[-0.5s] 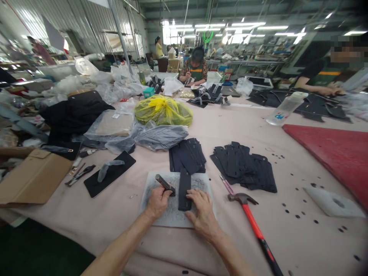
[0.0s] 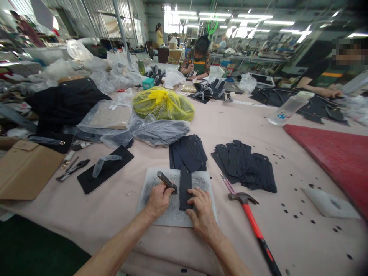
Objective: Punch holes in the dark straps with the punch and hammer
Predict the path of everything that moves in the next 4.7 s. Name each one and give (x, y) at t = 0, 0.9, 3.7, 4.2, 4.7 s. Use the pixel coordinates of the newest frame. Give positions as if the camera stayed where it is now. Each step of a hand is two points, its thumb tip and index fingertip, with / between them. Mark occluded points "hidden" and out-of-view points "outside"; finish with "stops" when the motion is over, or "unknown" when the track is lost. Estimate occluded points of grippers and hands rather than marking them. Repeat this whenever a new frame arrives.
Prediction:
metal hole punch: (167, 182) (180, 174) (154, 174) (156, 172) (158, 171)
dark strap: (185, 189) (186, 189) (242, 159) stops
left hand: (172, 187)/(176, 186) (183, 181)/(186, 182) (163, 178)/(163, 179) unknown
right hand: (192, 210)/(188, 206) (191, 208)/(189, 203) (209, 169)/(213, 166) unknown

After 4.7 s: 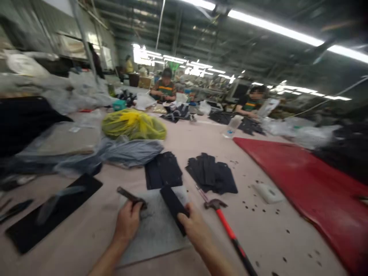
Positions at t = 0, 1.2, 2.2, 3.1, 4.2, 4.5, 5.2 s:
metal hole punch: (131, 197) (128, 198) (129, 198) (133, 197) (156, 200) stops
dark strap: (175, 208) (171, 228) (168, 236) stops
left hand: (138, 201)/(138, 202) (137, 202)/(138, 203) (138, 203)/(139, 203) (143, 203)/(144, 204) (163, 204)/(167, 203) stops
right hand: (176, 217)/(175, 219) (177, 218)/(168, 210) (169, 226)/(172, 231) outside/(163, 236) unknown

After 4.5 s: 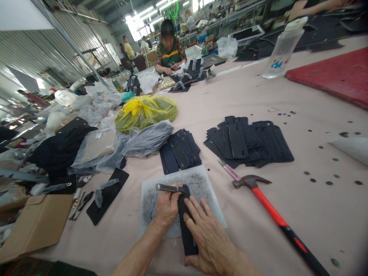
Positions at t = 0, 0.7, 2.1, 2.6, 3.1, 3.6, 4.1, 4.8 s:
red-handled claw hammer: (277, 216) (277, 216) hidden (259, 167) (225, 200) (253, 210) (278, 220) (278, 220)
metal hole punch: (170, 188) (169, 187) (182, 184) (181, 185) (180, 186) (181, 184) (150, 174) (155, 191)
dark strap: (187, 219) (187, 219) (186, 220) (186, 220) (186, 220) (186, 220) (186, 217) (183, 196)
left hand: (178, 190)/(182, 187) (178, 189)/(182, 187) (180, 193)/(183, 194) (179, 193)/(182, 194) (179, 193)/(183, 193) (179, 192)/(183, 192) (160, 179)/(164, 180) (163, 198)/(169, 195)

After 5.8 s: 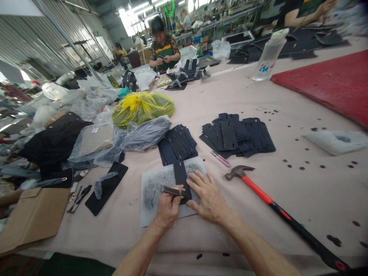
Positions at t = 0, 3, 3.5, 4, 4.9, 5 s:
red-handled claw hammer: (267, 199) hidden (253, 191) stops
metal hole punch: (173, 191) (184, 194) (181, 187) (171, 185) (155, 183) (156, 183)
dark strap: (182, 182) (178, 182) (178, 182) (181, 183) (208, 160) (221, 140)
left hand: (180, 195)/(184, 192) (181, 198)/(183, 200) (181, 197)/(185, 196) unknown

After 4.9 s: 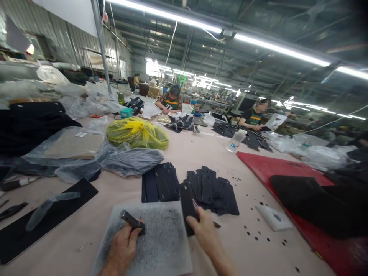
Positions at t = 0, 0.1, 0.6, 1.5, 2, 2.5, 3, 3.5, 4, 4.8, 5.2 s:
red-handled claw hammer: (217, 225) (217, 225) (217, 225) (217, 225) (217, 225) (217, 225) (217, 225) (217, 225) (217, 225) (237, 216) (263, 195)
metal hole punch: (133, 222) (134, 222) (136, 224) (134, 219) (133, 218) (150, 207) (155, 211) (156, 212) (162, 213) (166, 210) (166, 209)
dark strap: (189, 208) (203, 191) (208, 185) stops
dark strap: hidden hidden (169, 181) (185, 252) (164, 252) (158, 253) (159, 251) (159, 249) (160, 256) stops
left hand: (139, 227)/(143, 225) (138, 227)/(143, 225) (138, 229)/(144, 226) (138, 227)/(142, 225) (138, 226)/(142, 224) (155, 216)/(159, 215) (161, 217)/(166, 216) (163, 217)/(167, 216) (162, 218)/(167, 216) (162, 221)/(165, 221) (162, 221)/(164, 222)
right hand: (192, 216)/(190, 212) (205, 198)/(207, 194) (164, 195)/(168, 189) (184, 230)/(183, 238) (162, 253)/(163, 226) (154, 265)/(162, 233) (158, 265)/(163, 232) (160, 265)/(165, 232) (185, 257)/(186, 236) (226, 234)/(220, 232) (233, 219)/(227, 217)

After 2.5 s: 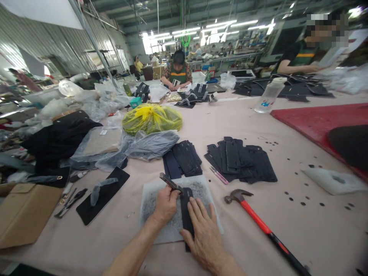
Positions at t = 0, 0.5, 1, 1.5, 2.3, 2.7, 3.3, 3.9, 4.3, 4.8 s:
red-handled claw hammer: (261, 224) (261, 224) (261, 224) (261, 224) (265, 183) (309, 153) (229, 203) (263, 222) stops
metal hole punch: (171, 183) (177, 187) (178, 187) (184, 187) (187, 184) (187, 183) (186, 192) (184, 186) (166, 176) (168, 191)
left hand: (177, 190)/(181, 189) (183, 191)/(188, 190) (185, 190)/(189, 189) (185, 192)/(190, 189) (185, 194)/(188, 194) (185, 194)/(188, 194) (185, 194)/(188, 193) (185, 193)/(188, 193) (174, 182)/(175, 184) (173, 196)/(178, 194)
right hand: (185, 228)/(187, 204) (188, 228)/(188, 203) (190, 228)/(189, 203) (212, 222)/(211, 205) (250, 205)/(244, 203) (257, 189)/(251, 187) (225, 207)/(235, 216) (202, 220)/(197, 204) (190, 225)/(186, 207) (193, 246)/(186, 211)

